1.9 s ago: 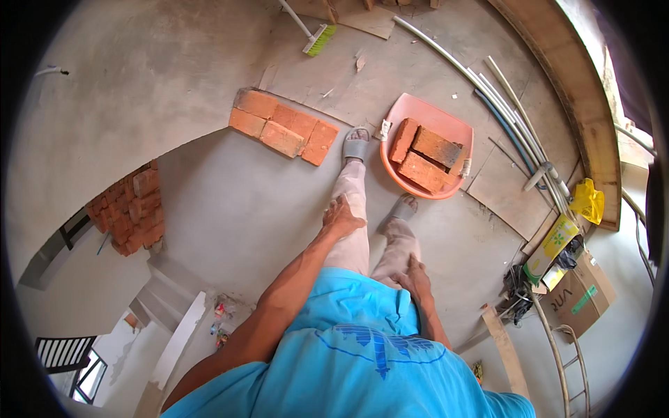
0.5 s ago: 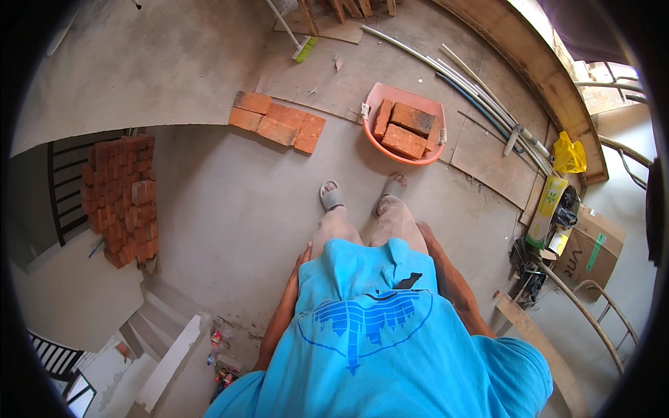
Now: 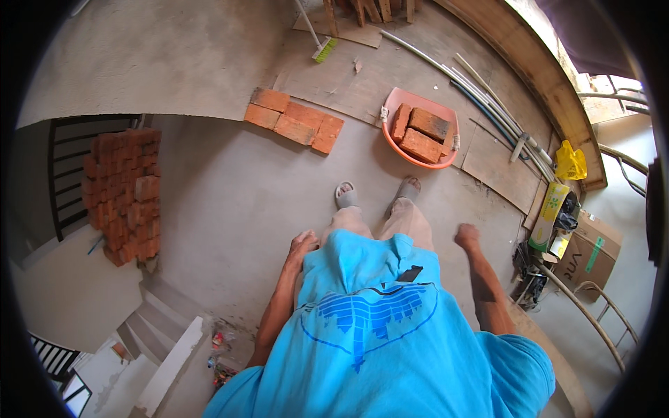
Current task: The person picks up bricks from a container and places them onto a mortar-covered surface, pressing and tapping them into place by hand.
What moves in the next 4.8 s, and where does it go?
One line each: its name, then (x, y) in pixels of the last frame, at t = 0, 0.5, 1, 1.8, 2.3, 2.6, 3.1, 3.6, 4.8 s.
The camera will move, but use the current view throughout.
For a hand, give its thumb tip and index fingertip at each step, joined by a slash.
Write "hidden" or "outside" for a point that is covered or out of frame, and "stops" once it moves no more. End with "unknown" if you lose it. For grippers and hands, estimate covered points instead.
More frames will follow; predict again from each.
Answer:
red brick with blackened end: (430, 124) (430, 124) (430, 124) (430, 124) (430, 124) (425, 126) (427, 128) (428, 134) (327, 111)
left hand: (313, 232)/(312, 232) (304, 214)/(302, 212) (320, 192)/(303, 191) (307, 201)/(281, 199) (309, 203)/(284, 202) (311, 201)/(287, 199) (312, 200)/(286, 198) (315, 202)/(290, 200) (307, 194)/(285, 194)
right hand: (456, 235)/(461, 234) (408, 258)/(407, 255) (417, 188)/(417, 183) (388, 184)/(390, 179) (434, 127)/(434, 120) (430, 119)/(430, 114) (431, 126)/(429, 118) (433, 128)/(433, 125) (331, 111)/(335, 106)

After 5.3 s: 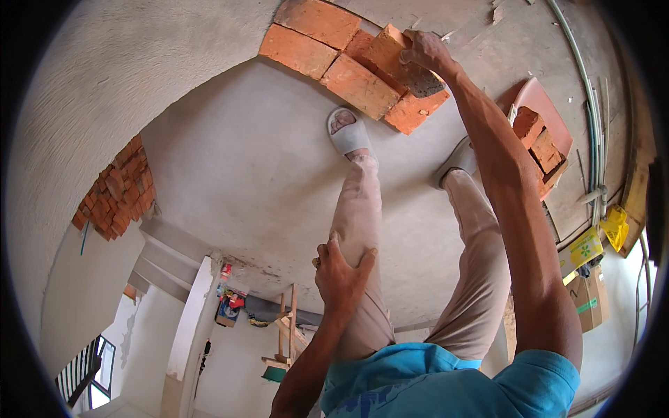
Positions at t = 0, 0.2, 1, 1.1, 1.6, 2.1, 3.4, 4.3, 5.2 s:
red brick with blackened end: (402, 62) (392, 61) (378, 57) (376, 59) (384, 62) stops
rough red brick: (527, 126) (527, 126) (527, 126) (527, 126) (527, 126) (527, 126) (519, 130) (434, 126) (435, 138)
left hand: (370, 255)/(335, 235) (366, 255)/(332, 235) (358, 251)/(325, 230) (357, 248)/(324, 228) (358, 248)/(326, 227) (357, 244)/(326, 224) (369, 249)/(337, 230) (371, 253)/(340, 235) (366, 252)/(334, 235)
right hand: (404, 57)/(405, 43) (394, 55)/(395, 43) (393, 54)/(396, 47) (390, 56)/(393, 48) (411, 99)/(422, 93) (479, 122)/(486, 110) (513, 129)/(526, 136) (439, 131)/(444, 118) (441, 143)/(446, 134)

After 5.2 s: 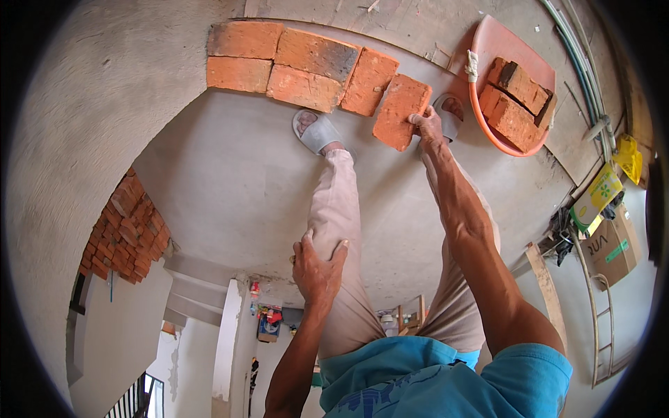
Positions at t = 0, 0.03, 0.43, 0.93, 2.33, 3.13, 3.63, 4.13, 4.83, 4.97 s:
rough red brick: (401, 112) (404, 111) (413, 102) (400, 99) (396, 103) (397, 102) (399, 97) (411, 89) stops
orange brick with pale marks: (515, 122) (515, 122) (515, 122) (515, 122) (515, 122) (515, 122) (515, 122) (515, 122) (502, 124) (501, 123)
left hand: (344, 245)/(312, 234) (344, 246)/(312, 234) (334, 247)/(304, 233) (329, 245)/(298, 230) (321, 239)/(289, 222) (317, 237)/(286, 222) (321, 235)/(288, 219) (342, 240)/(311, 229) (360, 241)/(329, 230) (361, 240)/(331, 230)
right hand: (409, 115)/(415, 104) (412, 114)/(418, 104) (420, 106)/(424, 95) (405, 103)/(408, 92) (400, 84)/(395, 64) (408, 96)/(416, 93) (408, 93)/(417, 87) (494, 116)/(497, 96) (515, 121)/(514, 108) (514, 122)/(513, 109)

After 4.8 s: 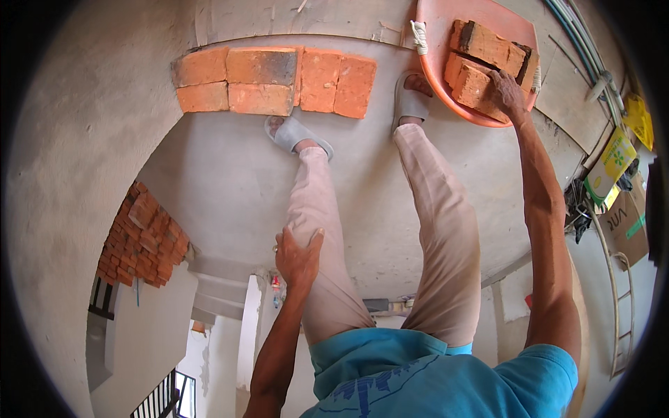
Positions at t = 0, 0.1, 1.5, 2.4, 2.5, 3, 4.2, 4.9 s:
orange brick with pale marks: (480, 92) (478, 91) (356, 95) (329, 105) (330, 104) (322, 102) (331, 102) (329, 104)
left hand: (319, 234)/(293, 226) (320, 233)/(294, 226) (316, 235)/(290, 226) (295, 240)/(273, 230) (295, 240)/(272, 230) unknown
right hand: (494, 87)/(490, 73) (493, 88)/(489, 73) (375, 99)/(374, 82) (339, 101)/(337, 92) (339, 101)/(338, 91) (341, 94)/(335, 87) (359, 108)/(366, 92) (494, 55)/(496, 37)

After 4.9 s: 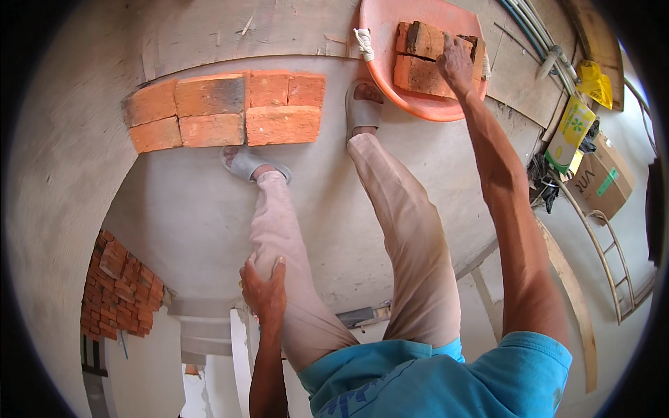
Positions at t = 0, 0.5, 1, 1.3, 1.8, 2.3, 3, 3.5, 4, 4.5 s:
orange brick with dark chipped corner: (435, 43) (429, 43) (430, 47) (435, 47) (436, 50) (342, 78) (284, 90) (277, 94) (282, 93) (285, 94)
left hand: (280, 262)/(255, 256) (286, 262)/(260, 256) (288, 260)/(261, 254) (290, 258)/(263, 253) (292, 255)/(265, 251) (289, 257)/(261, 253) (279, 265)/(254, 258) (273, 266)/(250, 259) stops
right hand: (443, 52)/(443, 34) (434, 33)/(431, 25) (430, 40)/(423, 25) (432, 38)/(429, 26) (445, 52)/(447, 41) (355, 78)/(353, 59) (290, 86)/(284, 72) (283, 82)/(278, 73) (287, 79)/(291, 72) (322, 95)/(337, 80)

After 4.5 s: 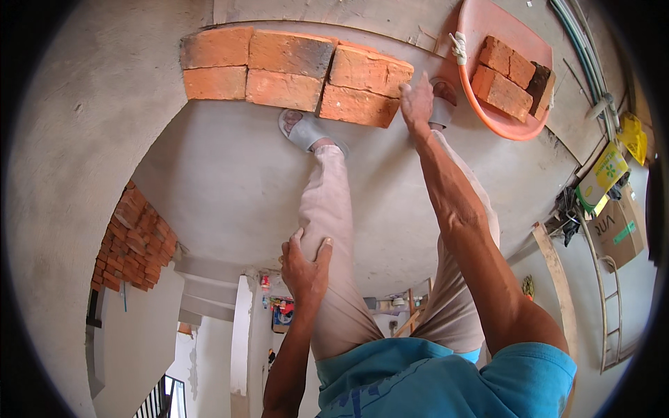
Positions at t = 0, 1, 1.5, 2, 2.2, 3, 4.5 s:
left hand: (328, 243)/(300, 232) (314, 239)/(289, 228) (314, 237)/(289, 226) (326, 237)/(300, 225) (331, 238)/(305, 227) (347, 239)/(321, 229) (348, 236)/(319, 227)
right hand: (404, 83)/(419, 72) (391, 90)/(406, 92) (379, 113)/(370, 116) (435, 94)/(434, 91) (494, 82)/(496, 71) (500, 94)/(499, 78) (507, 111)/(513, 83)

